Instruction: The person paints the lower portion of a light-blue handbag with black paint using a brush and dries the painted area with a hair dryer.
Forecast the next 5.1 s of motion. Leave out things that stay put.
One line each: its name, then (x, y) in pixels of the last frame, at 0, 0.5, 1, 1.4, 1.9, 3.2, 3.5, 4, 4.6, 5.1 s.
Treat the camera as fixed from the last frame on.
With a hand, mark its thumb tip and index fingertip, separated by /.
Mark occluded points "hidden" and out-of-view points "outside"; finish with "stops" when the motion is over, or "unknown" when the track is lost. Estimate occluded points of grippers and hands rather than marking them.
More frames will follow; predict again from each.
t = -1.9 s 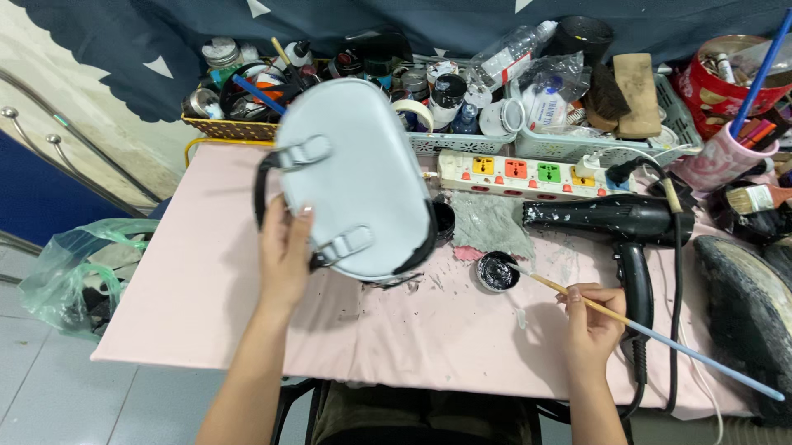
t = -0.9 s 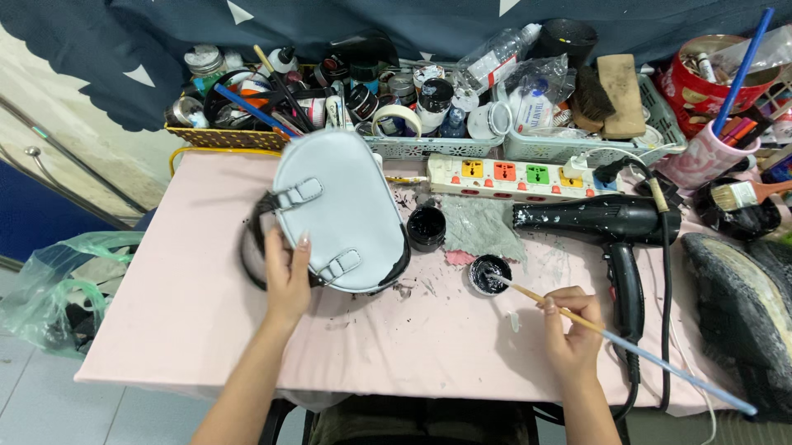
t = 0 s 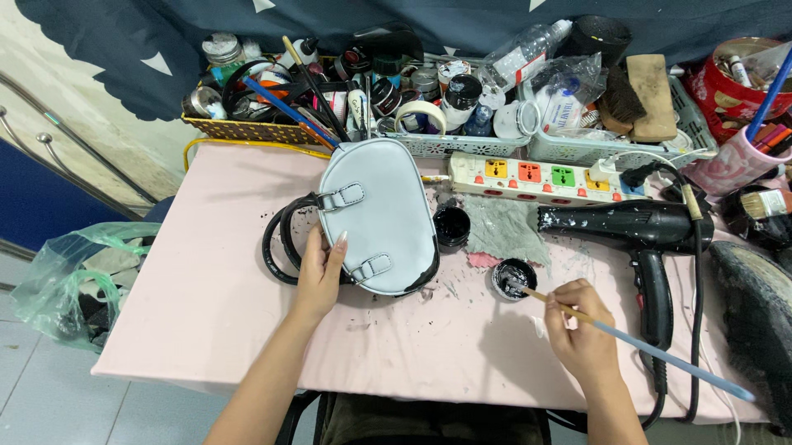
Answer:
long wooden paintbrush with blue end: (622, 336) (621, 326) (608, 324) (562, 345) (512, 352) (522, 341) (520, 337) (517, 341) (525, 335) (536, 336)
right hand: (549, 296)/(561, 299) (540, 288)/(550, 294) (534, 294)/(544, 296) (512, 316)/(530, 319) (466, 322)/(479, 321) (475, 314)/(490, 315) (476, 307)/(489, 307) (471, 314)/(484, 313) (478, 307)/(492, 310) (480, 302)/(496, 306)

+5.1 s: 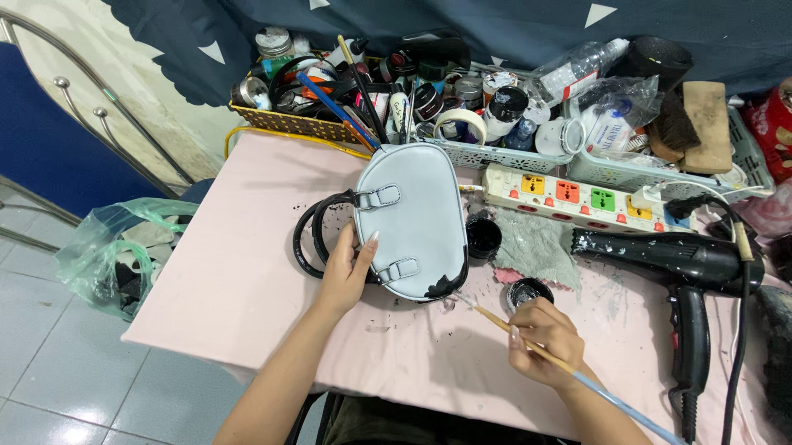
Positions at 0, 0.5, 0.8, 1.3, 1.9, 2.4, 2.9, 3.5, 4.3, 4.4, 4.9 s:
long wooden paintbrush with blue end: (564, 366) (556, 370) (550, 365) (562, 368) (559, 363) (562, 361) (562, 357) (571, 348) (577, 352) (568, 348) (570, 350)
right hand: (507, 322)/(524, 329) (508, 325)/(524, 331) (507, 324)/(522, 328) (511, 323)/(528, 330) (517, 316)/(534, 325) (519, 311)/(536, 320) (516, 307)/(533, 315) (526, 299)/(543, 305) (522, 297)/(539, 303) (521, 296)/(537, 301) (516, 296)/(535, 301)

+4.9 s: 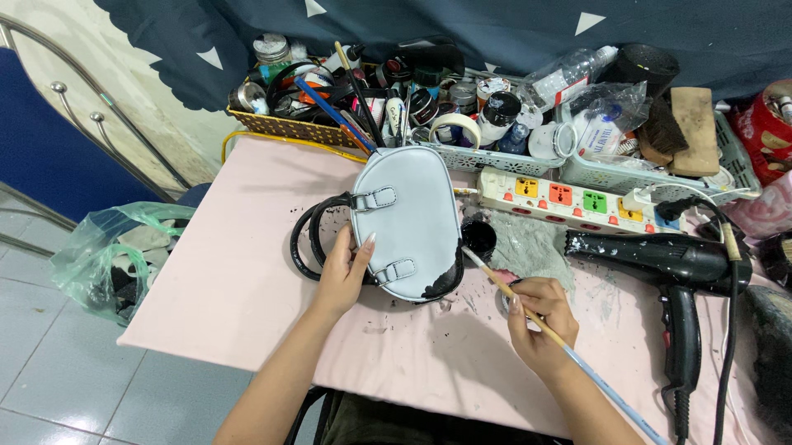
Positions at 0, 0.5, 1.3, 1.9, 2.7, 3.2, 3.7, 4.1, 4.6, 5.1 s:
long wooden paintbrush with blue end: (566, 347) (570, 349) (562, 352) (556, 361) (545, 363) (543, 365) (545, 368) (538, 366) (542, 365) (541, 360)
right hand: (512, 295)/(531, 300) (517, 297)/(532, 302) (517, 307)/(531, 312) (510, 312)/(523, 319) (502, 316)/(515, 320) (495, 320)/(508, 323) (497, 319)/(511, 323) (489, 320)/(502, 324) (496, 319)/(510, 322) (494, 317)/(509, 321)

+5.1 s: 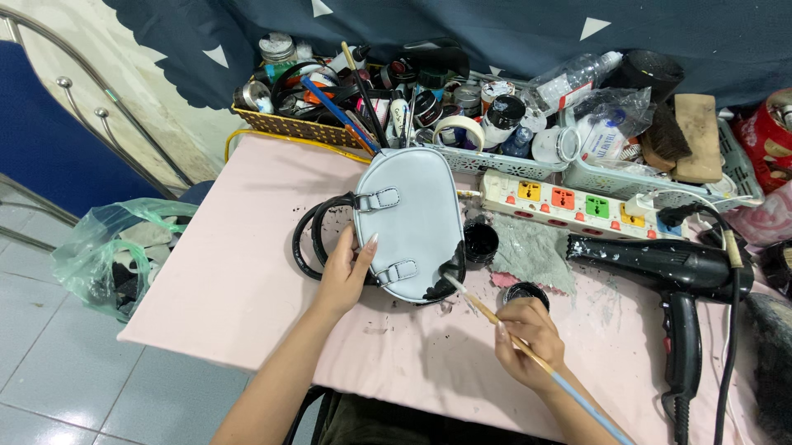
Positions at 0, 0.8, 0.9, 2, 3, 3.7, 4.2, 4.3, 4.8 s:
right hand: (495, 320)/(511, 324) (493, 321)/(508, 325) (493, 322)/(507, 324) (493, 324)/(507, 327) (488, 325)/(503, 326) (485, 332)/(499, 332) stops

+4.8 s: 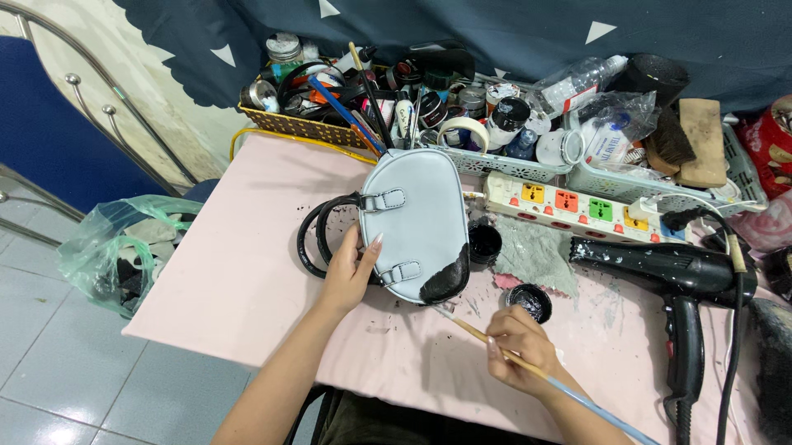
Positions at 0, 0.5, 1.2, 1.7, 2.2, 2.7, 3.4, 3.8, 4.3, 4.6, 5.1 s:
long wooden paintbrush with blue end: (543, 375) (579, 369) (577, 369) (586, 368) (598, 358) (611, 360) (604, 356) (617, 355) (584, 350) stops
right hand: (486, 335)/(499, 338) (520, 327)/(532, 340) (519, 317)/(535, 332) (524, 320)/(539, 332) (536, 308)/(551, 318) (537, 311)/(554, 321) (535, 306)/(552, 316) (539, 304)/(556, 314) (535, 299)/(552, 303) (537, 298)/(556, 305) (530, 299)/(547, 305)

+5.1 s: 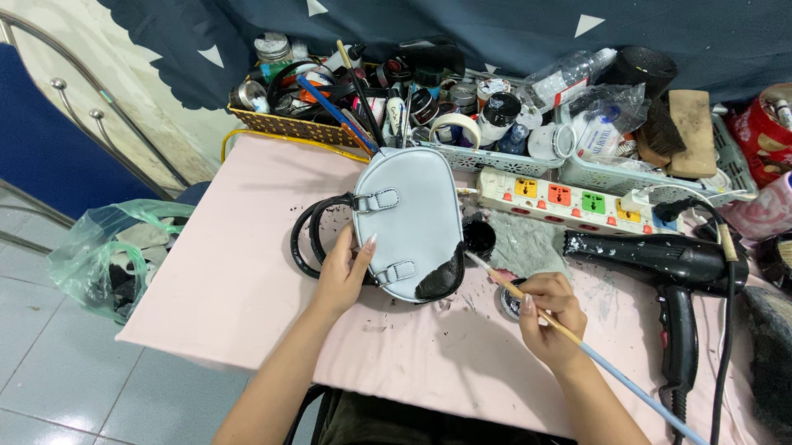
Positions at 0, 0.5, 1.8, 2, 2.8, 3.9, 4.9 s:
long wooden paintbrush with blue end: (582, 344) (596, 343) (571, 338) (592, 321) (550, 334) (547, 332) (554, 335)
left hand: (371, 242)/(368, 223) (371, 240)/(367, 220) (364, 212)/(368, 196) (365, 211)/(369, 197) (366, 213)/(367, 194) stops
right hand: (525, 294)/(541, 300) (549, 296)/(564, 305) (543, 307)/(566, 312) (557, 286)/(581, 292) (508, 296)/(524, 298) (510, 292)/(524, 296) (514, 293)/(529, 296)

